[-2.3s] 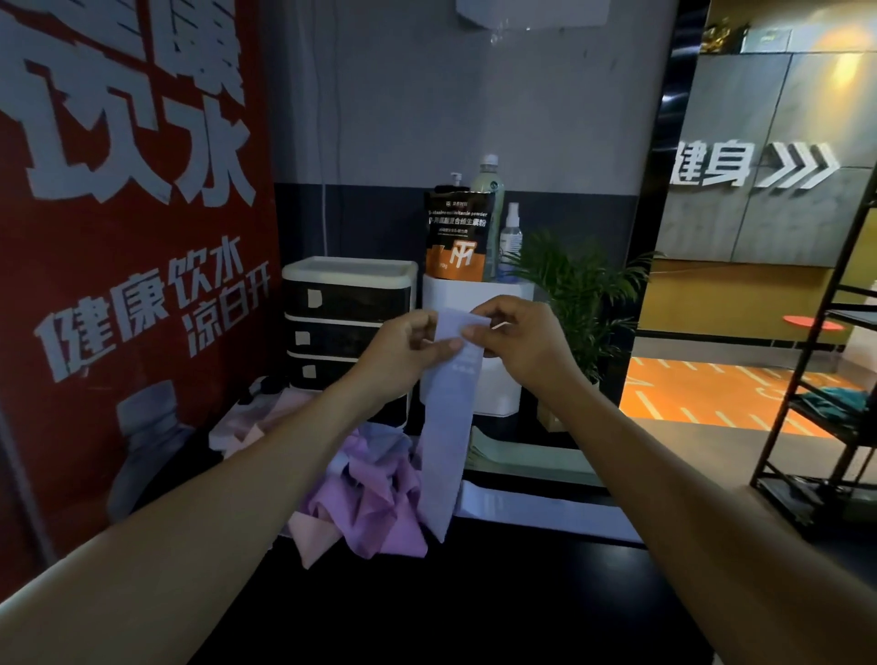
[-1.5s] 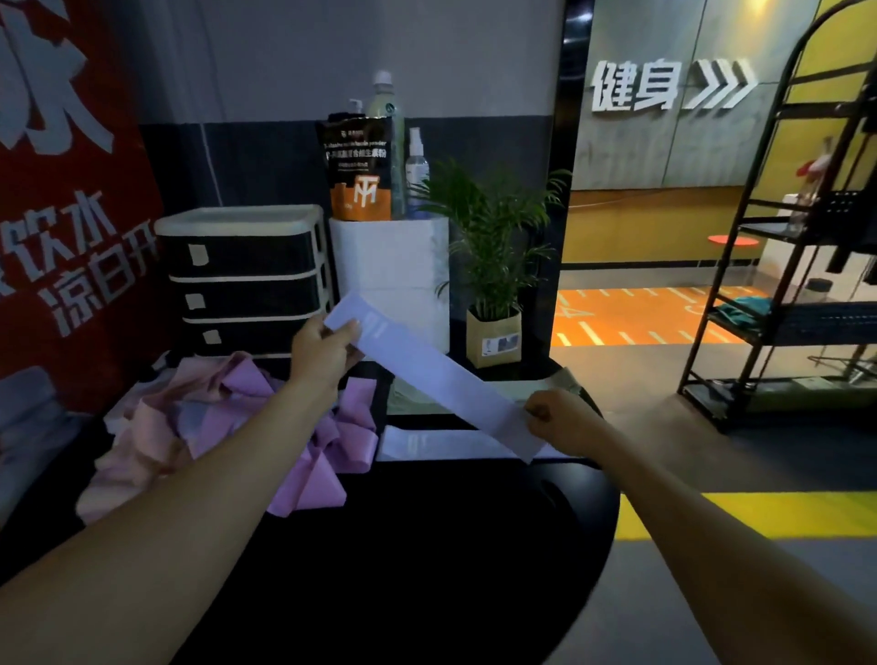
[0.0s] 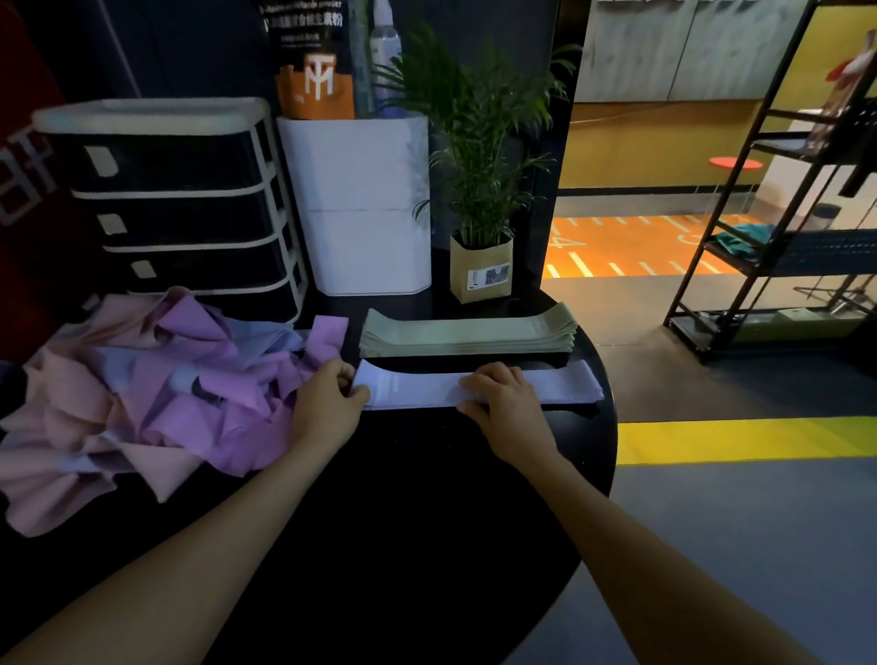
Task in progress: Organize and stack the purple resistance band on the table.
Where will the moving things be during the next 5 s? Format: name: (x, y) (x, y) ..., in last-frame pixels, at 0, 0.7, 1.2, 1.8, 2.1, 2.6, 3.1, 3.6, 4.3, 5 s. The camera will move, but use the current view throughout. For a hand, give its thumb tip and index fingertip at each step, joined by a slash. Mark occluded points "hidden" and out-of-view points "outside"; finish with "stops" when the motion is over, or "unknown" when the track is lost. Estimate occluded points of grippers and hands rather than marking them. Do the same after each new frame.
lavender resistance band: (473, 388) (474, 389) (471, 389) (444, 391) stops
lavender resistance band: hidden hidden hidden hidden (242, 343) (238, 335) (183, 313) (203, 234) (289, 280) (308, 365)
left hand: (361, 386)/(354, 377) (366, 405)/(361, 377) (366, 407)/(362, 380) (312, 356)/(320, 339) (196, 357)/(198, 334) (163, 376)/(159, 358) (110, 346)/(115, 359) (162, 360)/(160, 321) (285, 274)/(294, 259) (285, 261)/(293, 263)
right hand: (462, 398)/(460, 377) (465, 396)/(457, 381) (463, 394)/(455, 382) (378, 367)/(373, 353) (291, 344)/(281, 331) (254, 353)/(261, 341) (240, 258)/(238, 276) (256, 177)/(253, 205) (341, 201)/(376, 242) (316, 289)/(340, 286)

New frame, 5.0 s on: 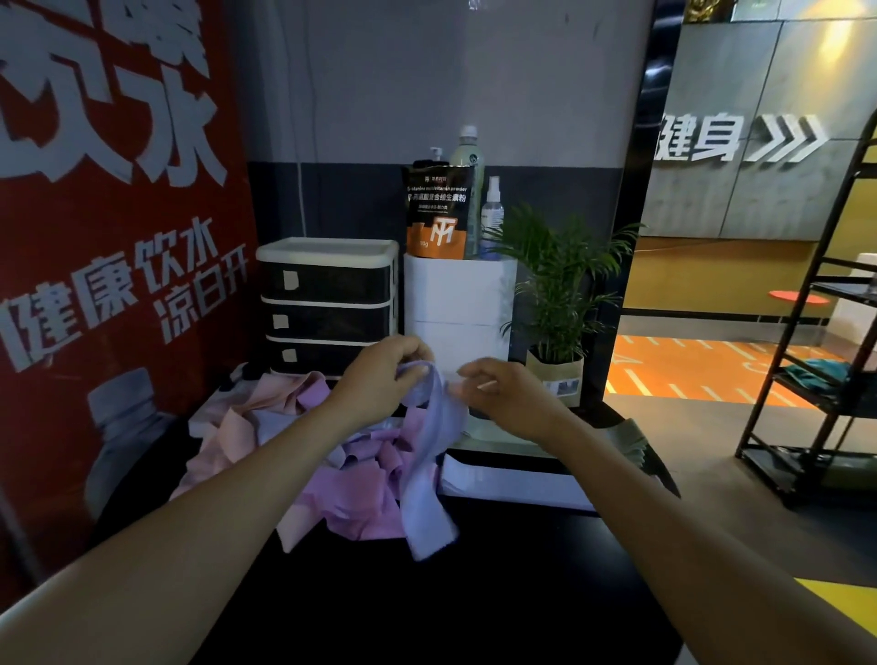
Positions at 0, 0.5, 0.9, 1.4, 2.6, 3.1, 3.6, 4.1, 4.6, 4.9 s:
lavender resistance band: (436, 446) (463, 433) (454, 422) (527, 415) (551, 486) (555, 486) stops
lavender resistance band: hidden hidden hidden (292, 431) (292, 431) (292, 431) (292, 431) (292, 431) (318, 438) (314, 429)
left hand: (424, 365)/(430, 366) (430, 369)/(427, 344) (473, 352)/(462, 329) (490, 464)/(483, 452) (458, 463)/(448, 450) (489, 508)/(492, 450) (487, 495)/(488, 455) (360, 426)/(364, 412) (291, 437)/(292, 424) (287, 436)/(292, 425)
right hand: (447, 387)/(458, 386) (471, 370)/(483, 389) (460, 338)/(463, 344) (607, 352)/(602, 356) (656, 482)/(656, 471) (569, 513)/(566, 462) (565, 505)/(562, 462) (431, 431)/(432, 420) (345, 430)/(343, 426) (344, 392)/(339, 392)

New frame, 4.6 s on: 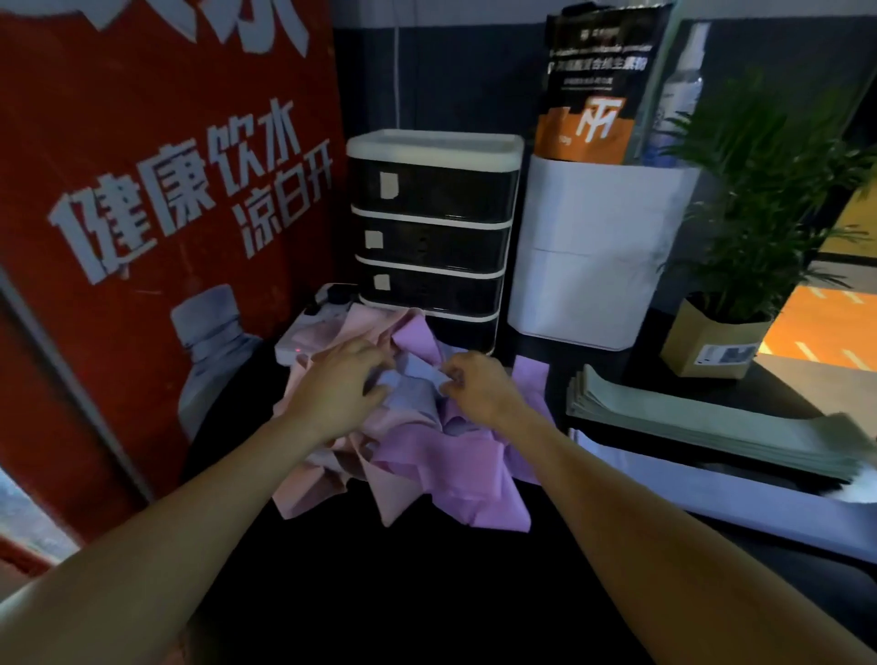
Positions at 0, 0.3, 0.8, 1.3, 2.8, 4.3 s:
lavender resistance band: (415, 387) (413, 377) (470, 313) (501, 304) (483, 318) (594, 322)
left hand: (388, 387)/(388, 369) (386, 387)/(388, 371) (404, 382)/(415, 359) (479, 296)/(486, 297) (400, 183)/(407, 189) (617, 159)/(637, 152)
right hand: (448, 381)/(444, 374) (450, 337)/(444, 336) (500, 237)/(497, 233) (540, 181)/(535, 177) (491, 308)/(485, 295) (584, 277)/(597, 240)

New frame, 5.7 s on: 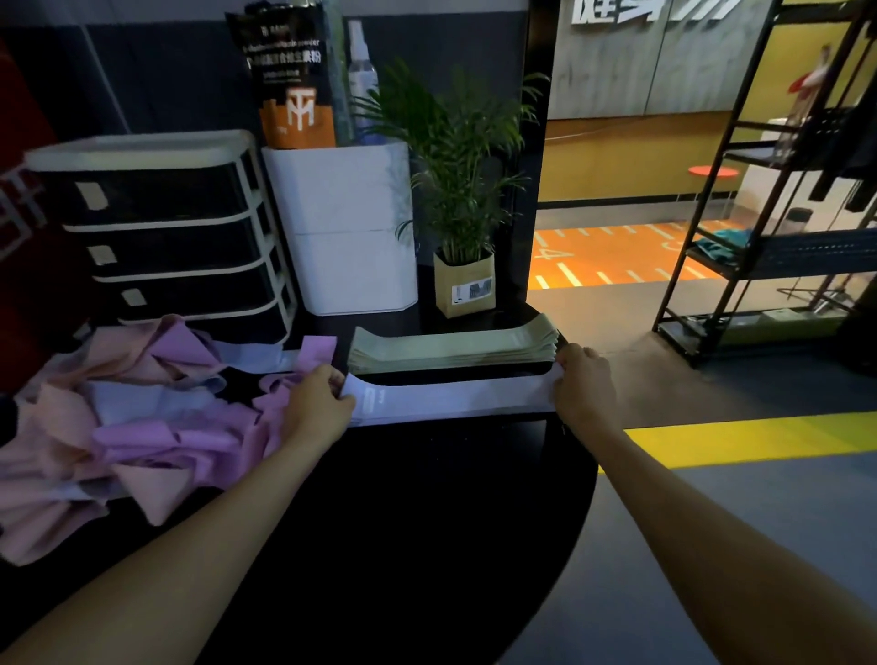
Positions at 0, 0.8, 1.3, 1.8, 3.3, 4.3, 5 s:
lavender resistance band: (455, 399) (402, 395) (411, 400) (408, 410) (68, 464) stops
lavender resistance band: (148, 403) (148, 403) (148, 403) (148, 403) (182, 403) (88, 270) (67, 272)
left hand: (346, 400)/(345, 389) (357, 401)/(347, 388) (368, 425)/(355, 379) (366, 420)/(353, 377) (163, 411)/(162, 384) (21, 190)/(33, 179) outside
right hand: (575, 378)/(564, 366) (440, 405)/(439, 396) (431, 409)/(434, 382) (433, 411)/(430, 388) (211, 404)/(209, 391) (98, 286)/(112, 267) (42, 240)/(59, 218)

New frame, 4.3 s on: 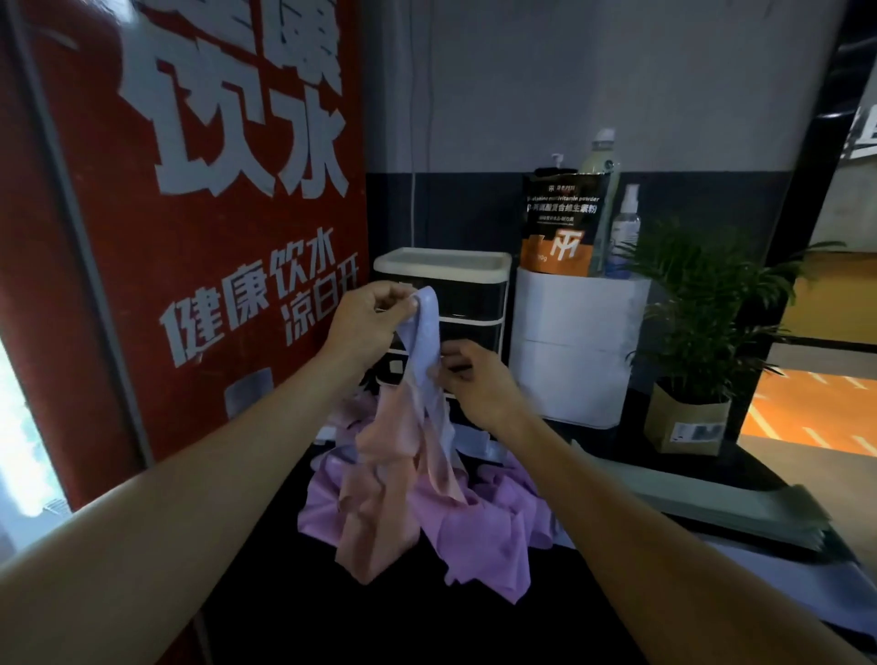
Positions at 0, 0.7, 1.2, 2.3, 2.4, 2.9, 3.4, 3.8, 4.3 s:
lavender resistance band: (425, 357) (415, 356) (359, 467) (359, 457) (363, 447) (361, 422) (365, 433) (341, 428) (383, 469)
pink resistance band: hidden hidden (411, 435) (426, 381) (421, 385) (409, 422) (413, 476) (410, 468) (412, 391)
left hand: (412, 298)/(420, 292) (368, 275)/(385, 264) (326, 397)/(344, 408) (312, 398)/(312, 416) (317, 390)/(321, 409) (334, 313)/(335, 330) (323, 336)/(318, 358) (316, 347)/(309, 357) (344, 353)/(331, 348)
right hand: (428, 369)/(432, 355) (411, 332)/(420, 317) (426, 432)/(420, 430) (435, 353)/(433, 341) (428, 349)/(426, 339) (424, 410)/(413, 404) (400, 518)/(408, 490) (421, 433)/(413, 433) (436, 332)/(424, 334)

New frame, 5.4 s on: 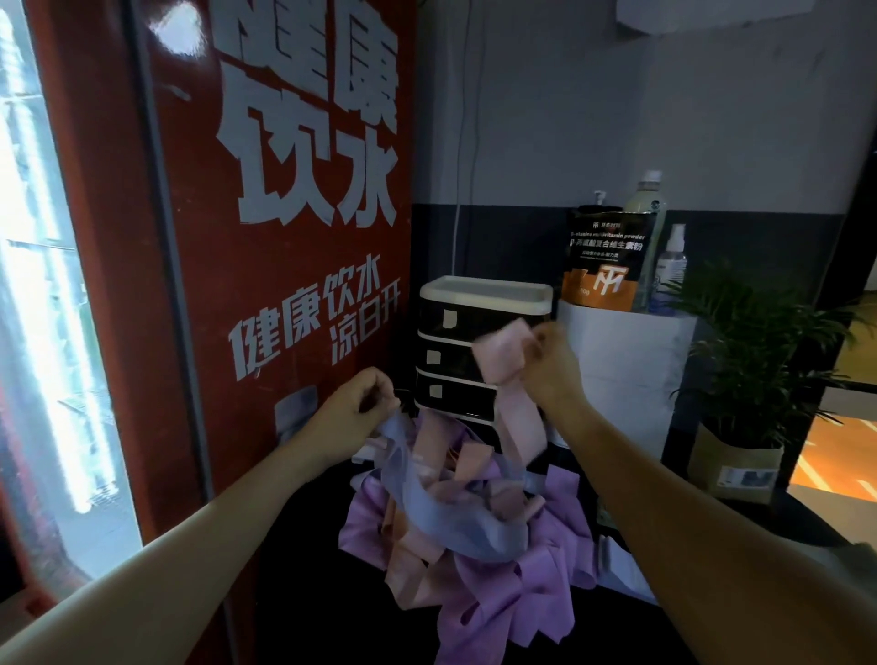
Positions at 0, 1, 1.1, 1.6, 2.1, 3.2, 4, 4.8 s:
lavender resistance band: (441, 510) (489, 440) (511, 429) (652, 462) (747, 528) (741, 606) (762, 616) (761, 616)
pink resistance band: (514, 398) (523, 508) stops
left hand: (394, 400)/(392, 403) (488, 331)/(488, 335) (518, 319)/(517, 322) (714, 373)/(696, 365) (657, 552)/(654, 538) (622, 554)/(611, 543) (643, 598)/(637, 544) (640, 586)/(625, 540)
right hand: (527, 342)/(525, 341) (489, 351)/(504, 362) (521, 335)/(536, 349) (692, 322)/(691, 338) outside outside (726, 616)/(727, 574) (724, 618)/(726, 575)

